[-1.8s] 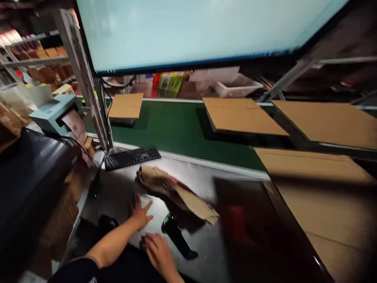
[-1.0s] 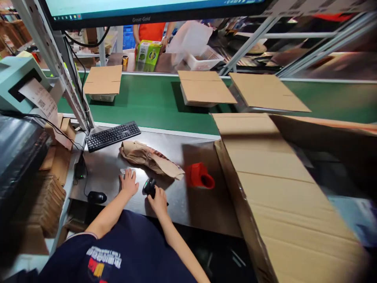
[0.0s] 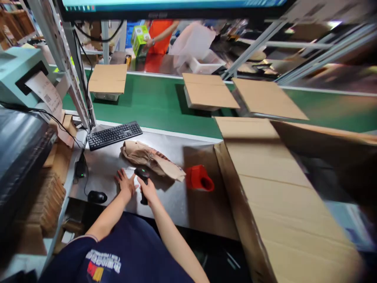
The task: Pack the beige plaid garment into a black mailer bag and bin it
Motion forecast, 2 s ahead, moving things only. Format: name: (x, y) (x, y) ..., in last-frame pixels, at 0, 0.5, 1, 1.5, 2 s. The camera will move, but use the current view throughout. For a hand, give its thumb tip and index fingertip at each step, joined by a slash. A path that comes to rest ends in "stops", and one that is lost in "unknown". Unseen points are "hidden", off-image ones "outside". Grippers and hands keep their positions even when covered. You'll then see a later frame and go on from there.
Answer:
black barcode scanner: (143, 181) (153, 186) (163, 191) (173, 197) hidden
small white tag: (134, 178) (140, 179) (148, 180) (193, 174) (157, 163)

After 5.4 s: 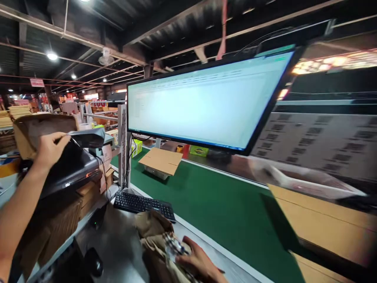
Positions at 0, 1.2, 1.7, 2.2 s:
beige plaid garment: (165, 250) hidden outside hidden
smaller black mailer bag: (87, 138) (168, 271) (155, 252) (145, 237)
left hand: (68, 135)/(69, 141) outside unknown

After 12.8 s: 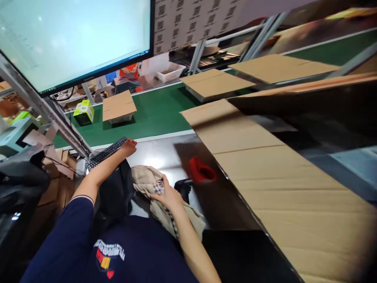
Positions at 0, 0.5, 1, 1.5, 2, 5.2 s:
beige plaid garment: (165, 200) (209, 228) (201, 229) (220, 249) (210, 249) hidden
larger black mailer bag: (117, 191) (128, 194) (156, 182) (150, 173) (146, 170) (163, 172)
left hand: (133, 148)/(137, 148) (121, 183)/(118, 180) (148, 155)/(147, 157) (158, 211)/(162, 198) (141, 201)/(145, 193) (168, 218)/(174, 204)
right hand: (153, 192)/(163, 174) (203, 231)/(255, 239) (194, 228)/(237, 226) (209, 243)/(266, 253) (205, 253)/(257, 248) unknown

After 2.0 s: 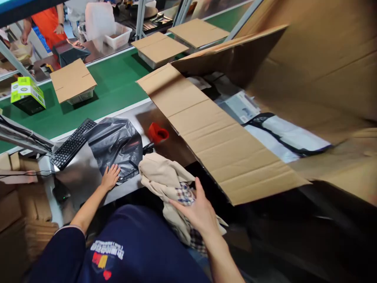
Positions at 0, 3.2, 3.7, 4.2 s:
larger black mailer bag: (117, 147) (131, 146) (119, 157) (129, 163)
left hand: (118, 176)/(120, 168) (143, 184)/(146, 170) (102, 183)/(100, 175) (113, 199)/(112, 196)

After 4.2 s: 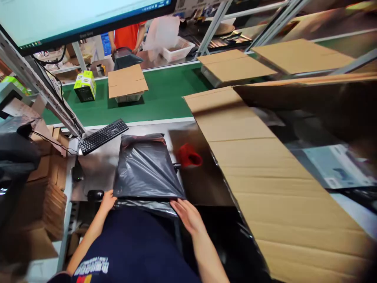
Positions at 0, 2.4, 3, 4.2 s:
larger black mailer bag: (146, 171) (141, 174) (140, 166) (145, 171)
left hand: (120, 197)/(119, 194) (106, 185)/(111, 177) (109, 184)/(121, 176) (115, 177)/(111, 186)
right hand: (176, 198)/(179, 204) (199, 210)/(204, 198) (169, 188)/(160, 180) (178, 188)/(174, 191)

